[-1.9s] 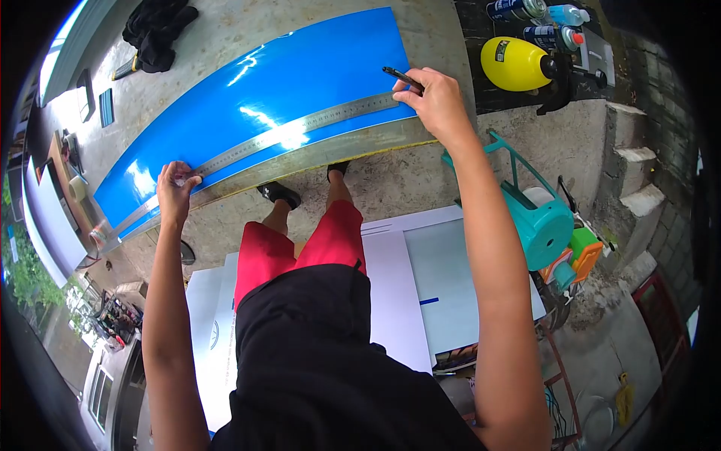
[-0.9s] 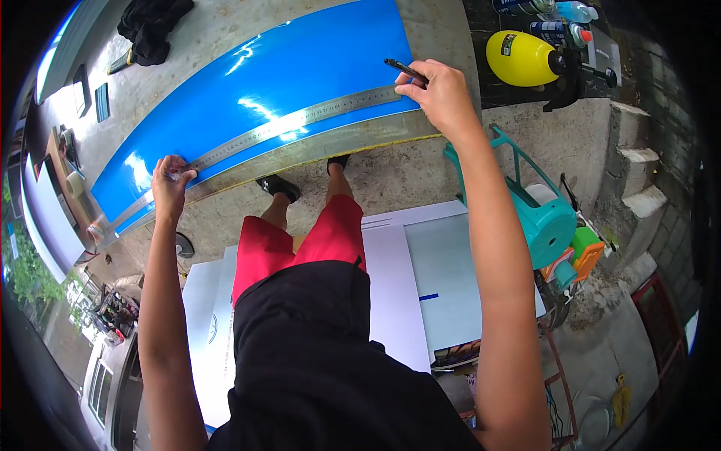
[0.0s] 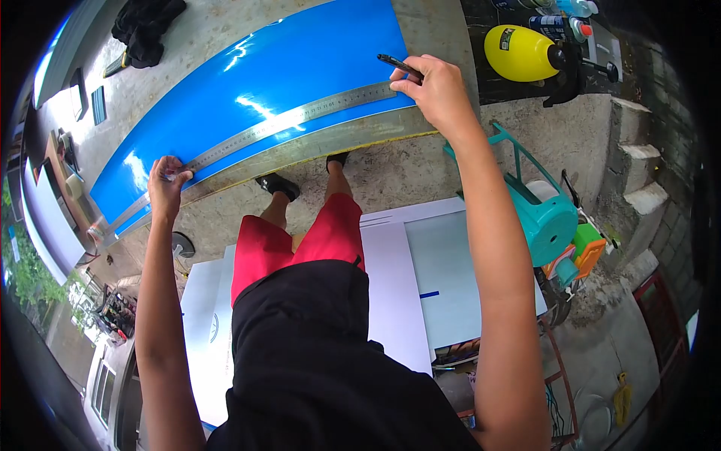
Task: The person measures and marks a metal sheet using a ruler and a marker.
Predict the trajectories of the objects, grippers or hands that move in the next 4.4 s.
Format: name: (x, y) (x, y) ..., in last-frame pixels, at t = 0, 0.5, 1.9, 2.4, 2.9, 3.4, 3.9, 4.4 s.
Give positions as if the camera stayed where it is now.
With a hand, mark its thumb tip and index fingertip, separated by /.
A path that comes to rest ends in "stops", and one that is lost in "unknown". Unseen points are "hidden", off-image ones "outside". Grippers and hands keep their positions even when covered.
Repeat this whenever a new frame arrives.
long steel ruler: (243, 139) (245, 138) (242, 137) (241, 137) (243, 138) (228, 131) stops
black marker pen: (401, 68) hidden (400, 66) (398, 65) (405, 68) (367, 171) (188, 275) (178, 303)
left hand: (189, 173)/(177, 165) (189, 173)/(177, 165) (190, 174)/(177, 164) (190, 174)/(177, 165) (193, 173)/(180, 162) (183, 237)/(170, 233) (133, 415)/(122, 434) (140, 437)/(128, 431)

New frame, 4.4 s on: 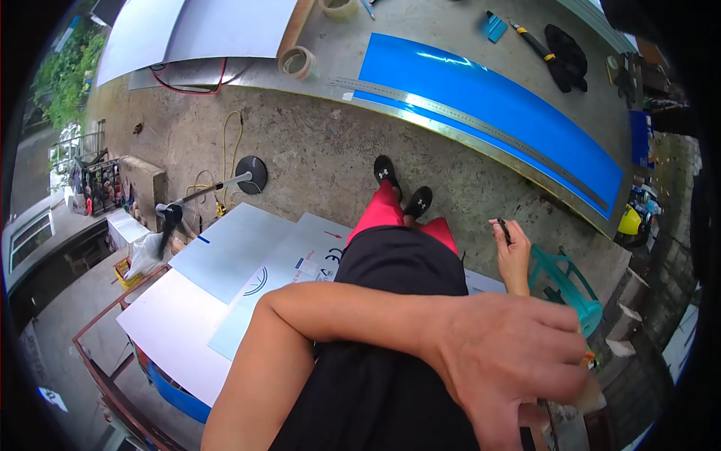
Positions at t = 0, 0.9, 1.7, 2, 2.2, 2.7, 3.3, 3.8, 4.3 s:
long steel ruler: (499, 136) (497, 147) (517, 162) (517, 162) (518, 164) (519, 165) (515, 165) (512, 167) (511, 170)
black marker pen: (505, 232) (441, 172) (420, 112) (421, 113) (422, 113) (419, 113) stops
left hand: (525, 414)/(541, 400) (350, 79)/(354, 64) (356, 85)/(358, 60) stops
right hand: (496, 227)/(494, 223) (436, 161)/(422, 159) (403, 104)/(407, 100) stops

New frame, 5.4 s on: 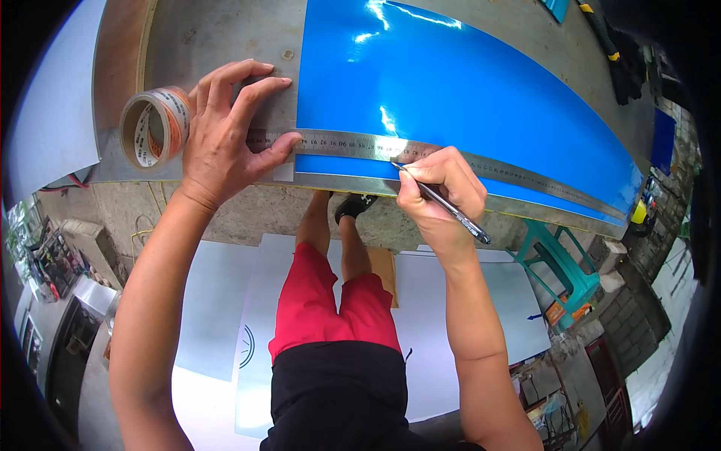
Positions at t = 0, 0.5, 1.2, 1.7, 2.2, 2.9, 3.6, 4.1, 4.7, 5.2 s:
long steel ruler: (530, 179) (531, 181) (539, 192) (529, 191) (524, 189) (516, 188) (513, 185) (506, 182) (499, 180) (497, 180)
black marker pen: (442, 202) (443, 202) (496, 199) (417, 236) (426, 203) (404, 187) (400, 190) stops
right hand: (399, 174)/(412, 176) (399, 174)/(412, 176) (461, 173)/(471, 174) (377, 207)/(385, 203) (382, 176)/(392, 175) (359, 167)/(370, 166) stops

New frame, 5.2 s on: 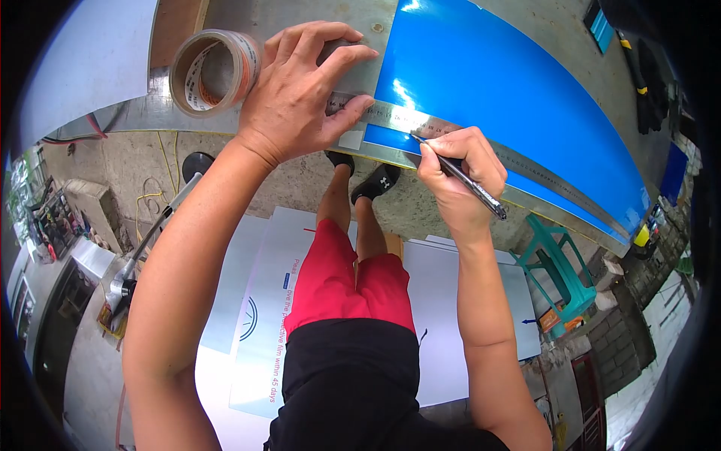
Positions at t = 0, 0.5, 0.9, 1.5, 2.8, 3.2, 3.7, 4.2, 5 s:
black marker pen: (460, 175) (472, 170) (455, 181) (460, 173) (457, 170) (481, 169) (458, 172) stops
right hand: (421, 148)/(435, 147) (431, 147)/(445, 145) (419, 154)/(432, 146) (420, 149)/(440, 148) (415, 146)/(431, 147) (440, 144)/(456, 144) (418, 147)/(435, 147) (413, 146)/(429, 147) (415, 145)/(428, 145)

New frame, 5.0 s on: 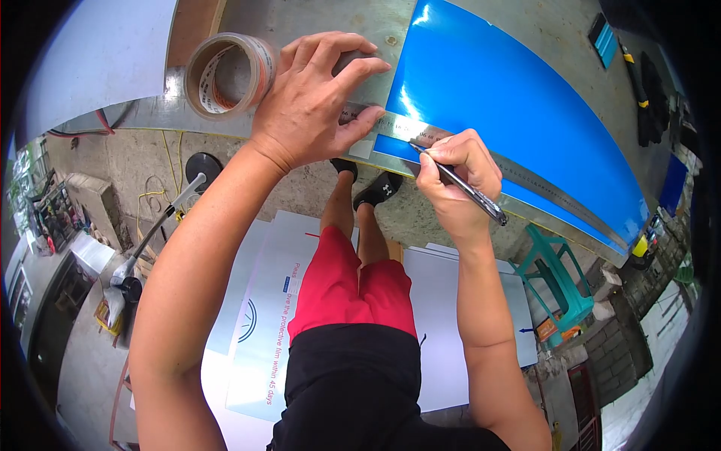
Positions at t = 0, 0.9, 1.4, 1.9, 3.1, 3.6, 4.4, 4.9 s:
black marker pen: (458, 182) (453, 182) (453, 183) (454, 182) (447, 179) stops
right hand: (423, 156)/(436, 157) (417, 157)/(433, 157) (417, 156)/(432, 158) (417, 157)/(433, 158) (406, 153)/(423, 154) stops

